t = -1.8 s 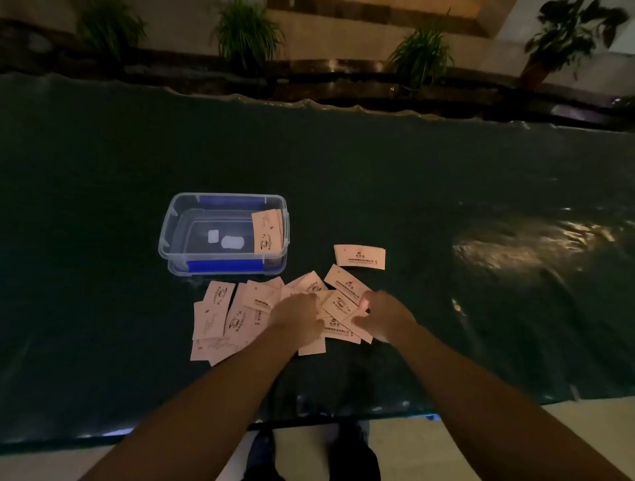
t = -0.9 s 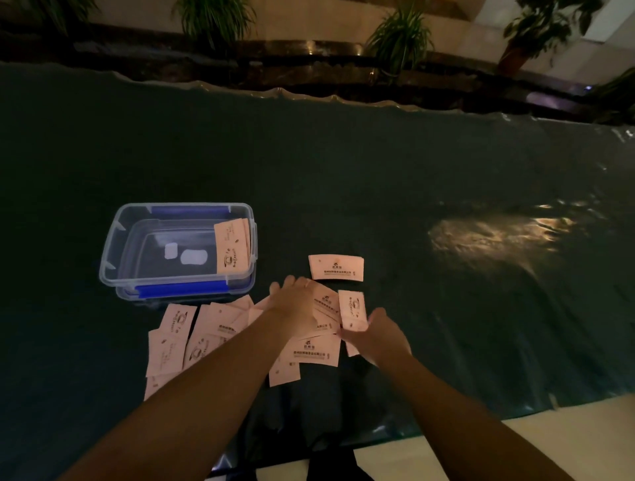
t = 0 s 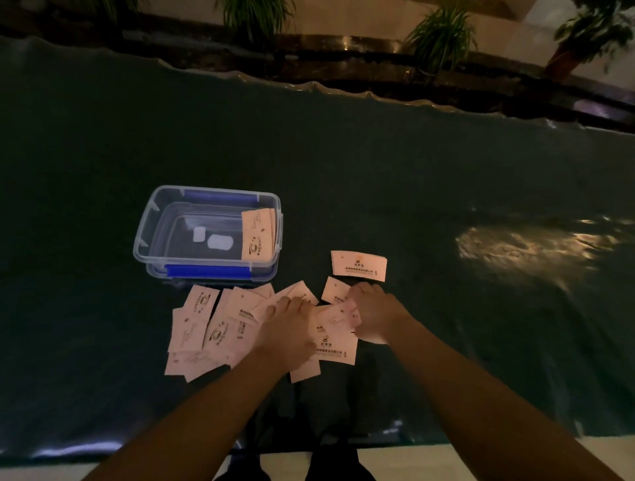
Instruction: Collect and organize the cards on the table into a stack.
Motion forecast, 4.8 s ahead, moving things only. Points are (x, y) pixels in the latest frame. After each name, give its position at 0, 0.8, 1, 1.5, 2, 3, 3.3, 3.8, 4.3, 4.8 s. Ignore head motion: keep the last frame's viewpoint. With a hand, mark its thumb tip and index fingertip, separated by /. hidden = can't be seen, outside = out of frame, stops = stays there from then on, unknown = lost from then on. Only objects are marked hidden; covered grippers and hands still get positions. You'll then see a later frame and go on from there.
stack of pink cards: (332, 322) (332, 340) (328, 344) (334, 336) (334, 346) (303, 329) (316, 310) (296, 306) (309, 304) (298, 316)
left hand: (317, 338)/(313, 300) (304, 344)/(300, 325) (298, 378)/(294, 363) (301, 365)/(299, 344) (306, 341)/(310, 322) (285, 342)/(276, 329) (292, 350)/(282, 339) (315, 354)/(305, 340) (289, 314)/(273, 292) (309, 358)/(300, 357)
right hand: (358, 331)/(349, 293) (333, 364)/(334, 316) (336, 367)/(338, 326) (333, 359)/(344, 337) (346, 368)/(335, 323) (304, 351)/(314, 316) (318, 331)/(324, 296) (295, 325)/(296, 278) (324, 338)/(327, 294) (310, 329)/(279, 287)

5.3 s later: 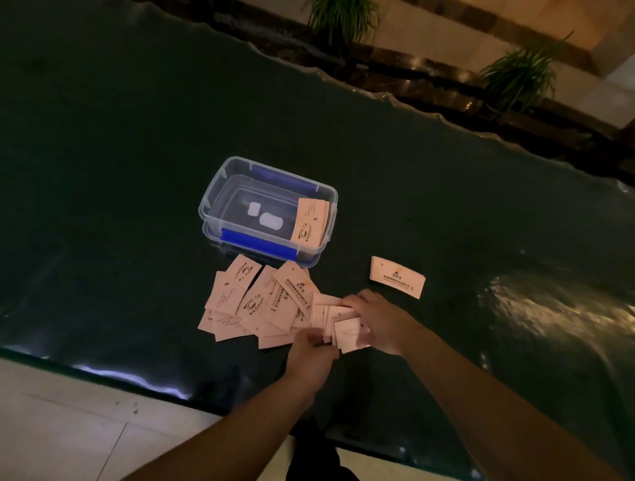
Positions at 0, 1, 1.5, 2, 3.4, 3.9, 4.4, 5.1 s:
stack of pink cards: (339, 323) (307, 295) (324, 305) (328, 310) (352, 334) (344, 340) (332, 338) (299, 316)
left hand: (335, 357)/(325, 333) (293, 315)/(269, 293) (295, 319)/(272, 290) (319, 334)/(316, 319) (304, 347)/(300, 314) (308, 343)/(311, 325) (322, 355)/(325, 346) (277, 317)/(268, 299)
right hand: (360, 344)/(341, 301) (316, 308)/(309, 272) (322, 308)/(328, 286) (324, 304)/(331, 295) (351, 330)/(352, 323) (343, 328)/(351, 319) (325, 325)/(335, 311) (295, 310)/(295, 302)

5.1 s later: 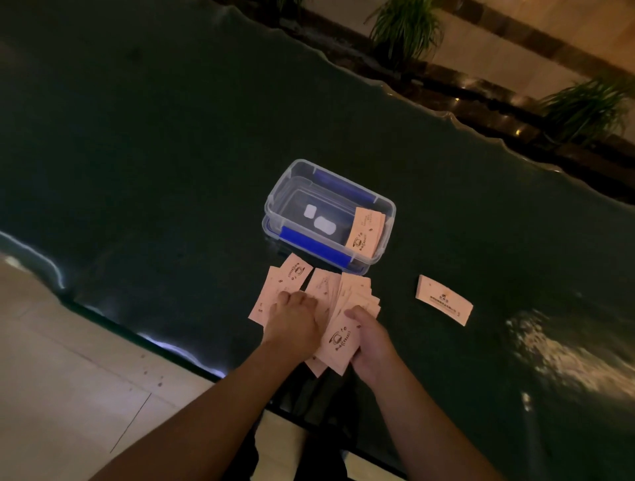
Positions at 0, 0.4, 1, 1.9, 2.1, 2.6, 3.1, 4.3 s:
stack of pink cards: (345, 322) (346, 327) (365, 339) (361, 344) (362, 344) (357, 347) (354, 346) (305, 319)
left hand: (325, 320)/(316, 300) (330, 319)/(335, 317) (302, 306)/(273, 280) (299, 303)/(287, 287) (298, 307)/(296, 308) (311, 321)/(320, 286) (333, 339)/(339, 333) (272, 308)/(262, 285)
right hand: (343, 316)/(342, 308) (347, 316)/(348, 308) (370, 330)/(370, 323) (364, 338)/(363, 331) (367, 339)/(366, 330) (365, 344)/(362, 333) (358, 343)/(350, 332) (295, 329)/(304, 298)

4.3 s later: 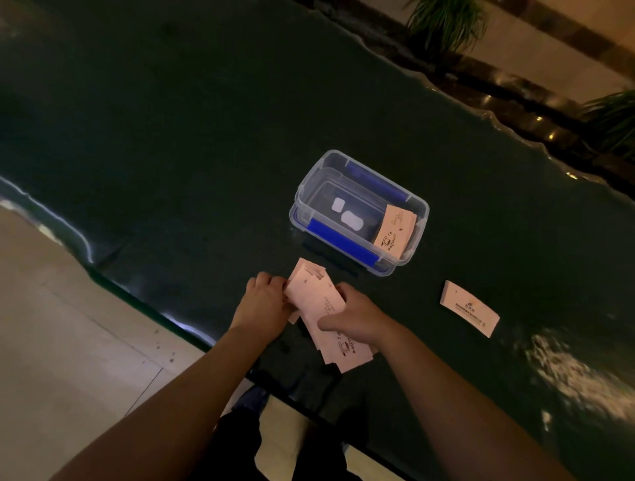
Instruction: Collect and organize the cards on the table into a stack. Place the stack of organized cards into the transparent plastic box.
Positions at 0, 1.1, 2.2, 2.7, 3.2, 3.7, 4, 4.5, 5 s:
stack of pink cards: (327, 315) (337, 315) (501, 311) (492, 311) (479, 306) (478, 322) (478, 330) (488, 309) (491, 303)
left hand: (294, 300)/(285, 276) (357, 290)/(333, 298) (513, 313)/(496, 305) (515, 312)/(471, 322) (495, 284)/(447, 276) (486, 309)/(458, 292) (497, 315)/(453, 282) (517, 323)/(486, 296) (487, 338)/(485, 280)
right hand: (318, 325)/(327, 294) (339, 302)/(335, 295) (525, 330)/(538, 329) (511, 312)/(519, 310) (499, 307)/(508, 312) (493, 318)/(477, 318) (495, 337)/(471, 334) (494, 327)/(483, 318) (476, 326)/(501, 286)

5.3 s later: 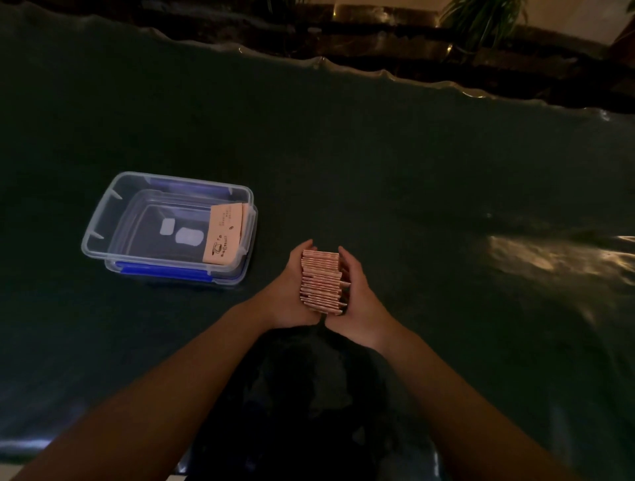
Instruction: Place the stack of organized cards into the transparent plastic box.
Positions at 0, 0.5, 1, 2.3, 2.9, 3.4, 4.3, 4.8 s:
stack of pink cards: (323, 282) (321, 280) (326, 279) (342, 287) (334, 293) (333, 293) (285, 250) (159, 205)
left hand: (333, 324)/(310, 240) (332, 321)/(312, 240) (340, 308)/(333, 258) (330, 321)/(318, 266) (321, 320)/(309, 261) (322, 320)/(311, 266) (280, 271)/(272, 231) (149, 212)/(162, 193)
right hand: (319, 324)/(338, 250) (313, 317)/(340, 247) (320, 313)/(335, 258) (349, 321)/(373, 264) (342, 323)/(372, 265) (343, 323)/(366, 266) (279, 299)/(294, 265) (162, 216)/(175, 204)

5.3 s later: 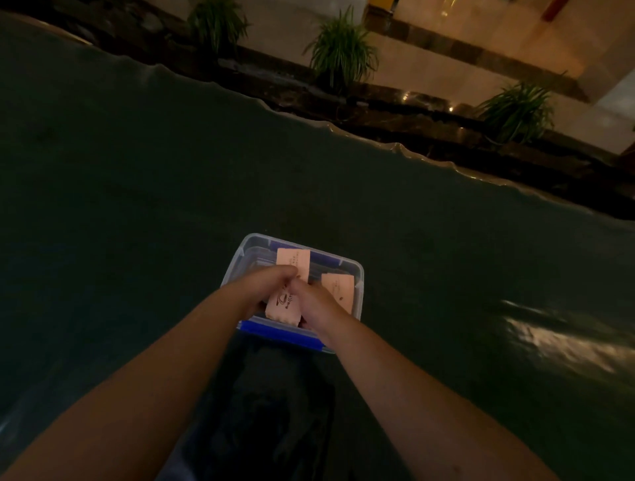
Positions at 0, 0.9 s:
right hand: (289, 282)/(285, 285) (301, 291)/(297, 294)

